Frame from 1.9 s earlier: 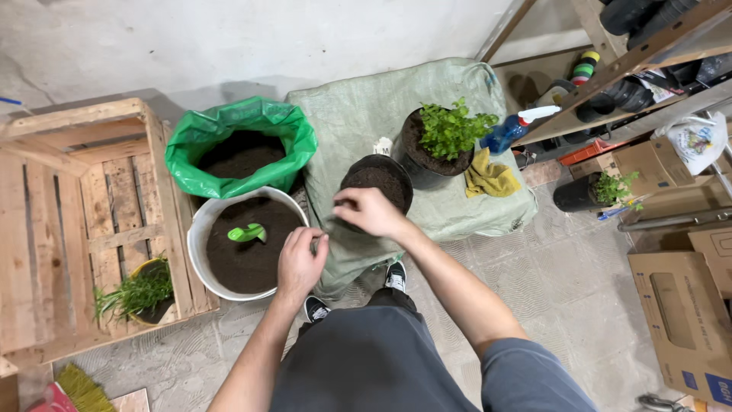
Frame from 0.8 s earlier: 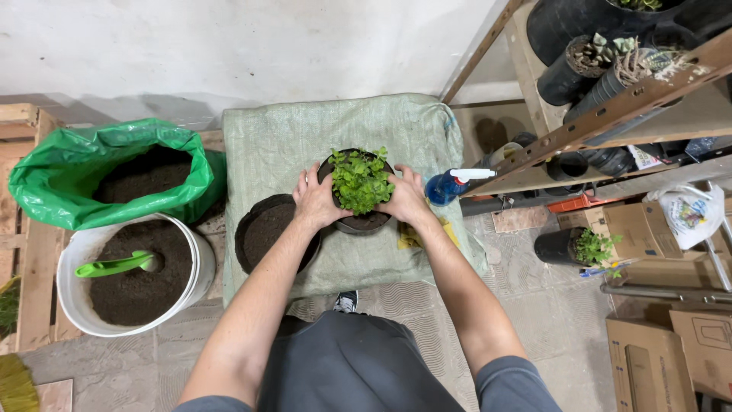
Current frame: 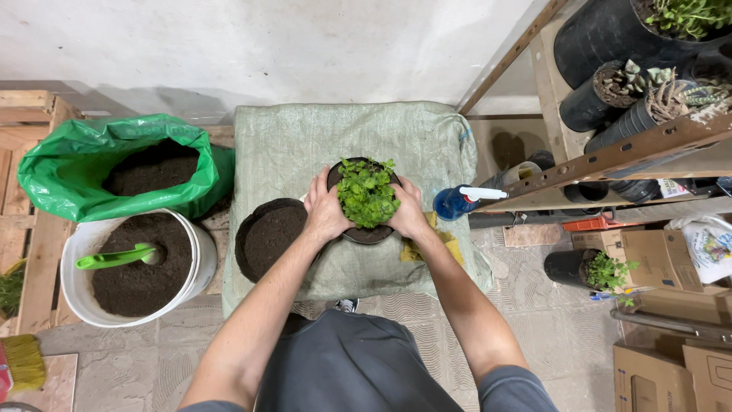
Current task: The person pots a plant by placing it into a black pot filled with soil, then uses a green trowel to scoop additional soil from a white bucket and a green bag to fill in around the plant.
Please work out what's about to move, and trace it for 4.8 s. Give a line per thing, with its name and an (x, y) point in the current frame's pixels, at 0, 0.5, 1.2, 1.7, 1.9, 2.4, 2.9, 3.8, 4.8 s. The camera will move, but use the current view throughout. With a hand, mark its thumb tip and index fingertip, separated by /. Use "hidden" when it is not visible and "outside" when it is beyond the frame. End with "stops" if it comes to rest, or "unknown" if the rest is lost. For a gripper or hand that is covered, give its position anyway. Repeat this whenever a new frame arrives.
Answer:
leafy green herb plant: (366, 193) (365, 193) (366, 195) (368, 185) (368, 178) (374, 156) (341, 159) (251, 220) (273, 241)
left hand: (359, 229)/(343, 187) (356, 227)/(342, 188) (355, 230)/(342, 197) (359, 221)/(347, 187) (361, 216)/(349, 180) (364, 202)/(346, 164) (344, 209)/(323, 163) (260, 257)/(223, 190) (272, 272)/(263, 233)
right hand: (374, 216)/(384, 188) (373, 215)/(379, 186) (373, 220)/(381, 196) (374, 216)/(379, 191) (375, 213)/(380, 187) (380, 201)/(388, 170) (358, 200)/(368, 169) (285, 249)/(295, 221) (294, 266)/(305, 236)

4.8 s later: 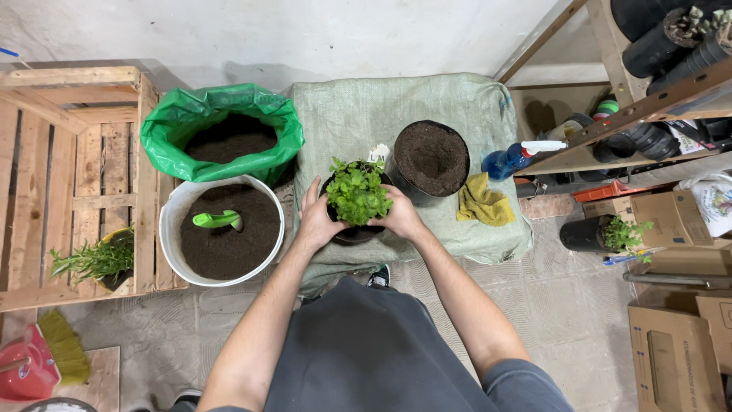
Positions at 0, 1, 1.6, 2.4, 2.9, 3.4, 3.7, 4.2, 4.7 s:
green plastic trowel: (217, 220) (217, 220) (217, 220) (217, 220) (227, 213) (179, 201) (143, 134) (249, 139) hidden
left hand: (353, 225)/(339, 192) (350, 227)/(337, 194) (342, 227)/(327, 187) (331, 227)/(316, 195) (240, 216)/(227, 195) (185, 201)/(170, 184) (149, 109)/(131, 98) (245, 129)/(243, 131) (263, 135)/(263, 133)
right hand: (366, 223)/(372, 196) (367, 218)/(371, 202) (380, 223)/(387, 192) (396, 236)/(410, 205) (309, 260)/(308, 240) (278, 257)/(274, 227) (285, 253)/(274, 228) stops

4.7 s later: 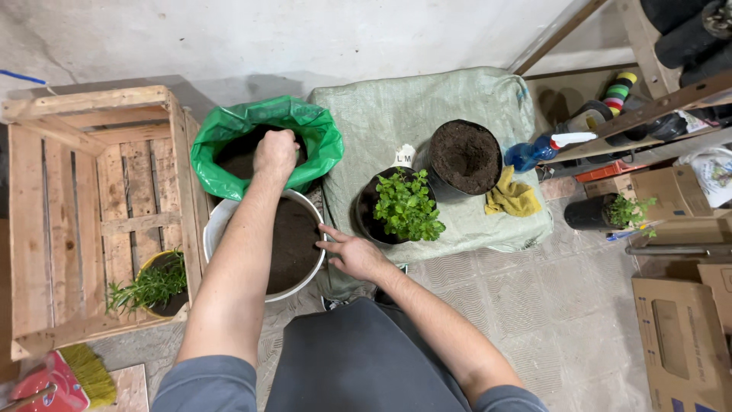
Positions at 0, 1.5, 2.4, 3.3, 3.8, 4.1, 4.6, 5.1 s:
left hand: (296, 146)/(295, 144) (490, 203)/(480, 162) (438, 200)/(411, 149) (444, 190)/(426, 152) (461, 191)/(426, 168) (486, 193)/(431, 165) (484, 197)/(421, 168) (485, 200)/(425, 170)
right hand: (332, 261)/(317, 244) (513, 171)/(514, 157) (494, 177)/(478, 131) (474, 178)/(460, 143) (484, 181)/(472, 139) (484, 184)/(466, 141) (473, 160)/(460, 143) (462, 139)/(443, 154)

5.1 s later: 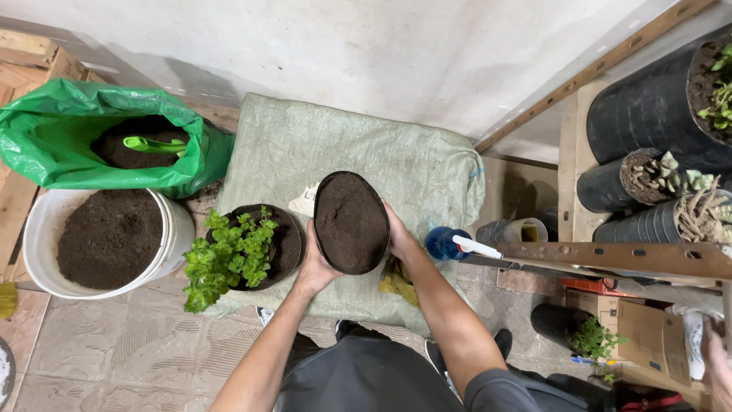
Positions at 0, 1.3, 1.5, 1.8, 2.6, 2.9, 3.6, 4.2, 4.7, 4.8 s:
large black flexible plastic pot: (351, 223) (179, 285) (19, 339) outside outside outside outside outside outside outside
left hand: (363, 275)/(318, 217) (202, 402)/(76, 296) outside outside outside outside outside outside outside outside
right hand: (380, 197)/(363, 205) (321, 251)/(288, 227) (164, 316)/(167, 244) (55, 381)/(100, 270) (14, 338)/(77, 284) (9, 314)/(86, 277) outside/(63, 275) outside/(55, 272) outside/(91, 266) outside/(83, 266)

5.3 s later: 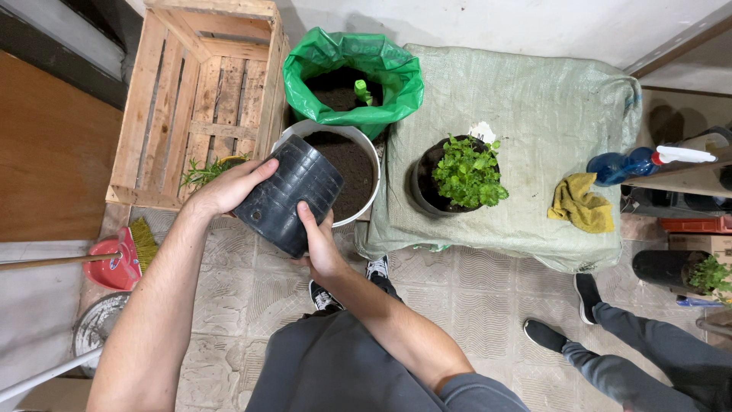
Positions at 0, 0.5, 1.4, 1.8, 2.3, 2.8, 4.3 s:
large black flexible plastic pot: (289, 197) (311, 179) (295, 183) (305, 183) stops
left hand: (293, 158)/(284, 167) (316, 145)/(299, 152) (305, 150)/(282, 152) (320, 153)/(293, 151) (324, 161)/(298, 146) (310, 165)/(293, 153) (307, 176)/(294, 148)
right hand: (299, 193)/(326, 200) (325, 174)/(339, 191) (314, 172)/(316, 193) (330, 177)/(320, 199) (328, 184)/(313, 204) (319, 190)/(317, 203) (305, 219)/(345, 172)

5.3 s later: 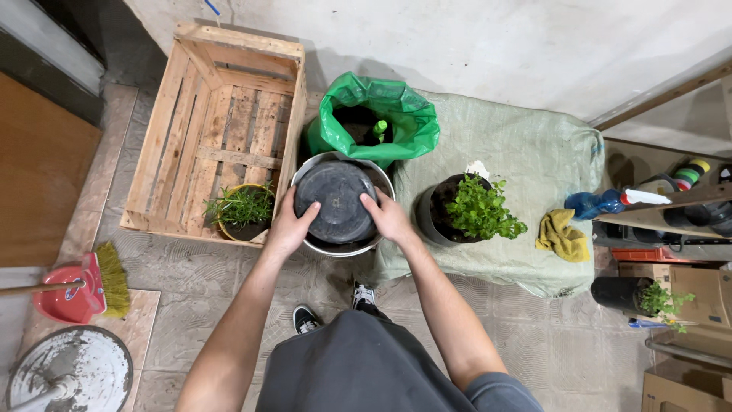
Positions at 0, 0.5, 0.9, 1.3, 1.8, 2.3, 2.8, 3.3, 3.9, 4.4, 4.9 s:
large black flexible plastic pot: (336, 203) (338, 201) (339, 197) (345, 197) (347, 202) (351, 202) (348, 207) (341, 197) (347, 191) (342, 189) (328, 197)
left hand: (318, 202)/(294, 187) (326, 202)/(302, 189) (322, 203)/(298, 192) (326, 203)/(301, 192) (329, 203)/(304, 180) (332, 201)/(310, 178) (337, 207)/(307, 181) (322, 202)/(293, 177) (327, 192)/(304, 166) (324, 189)/(295, 165) (310, 197)/(280, 177)
right hand: (361, 191)/(367, 185) (366, 189)/(371, 171) (365, 179)/(369, 163) (375, 176)/(384, 167) (375, 194)/(384, 184) (382, 201)/(391, 189) (382, 200)/(393, 187) (377, 194)/(387, 176) (374, 194)/(395, 175) (371, 186)/(391, 167) (356, 193)/(376, 173)

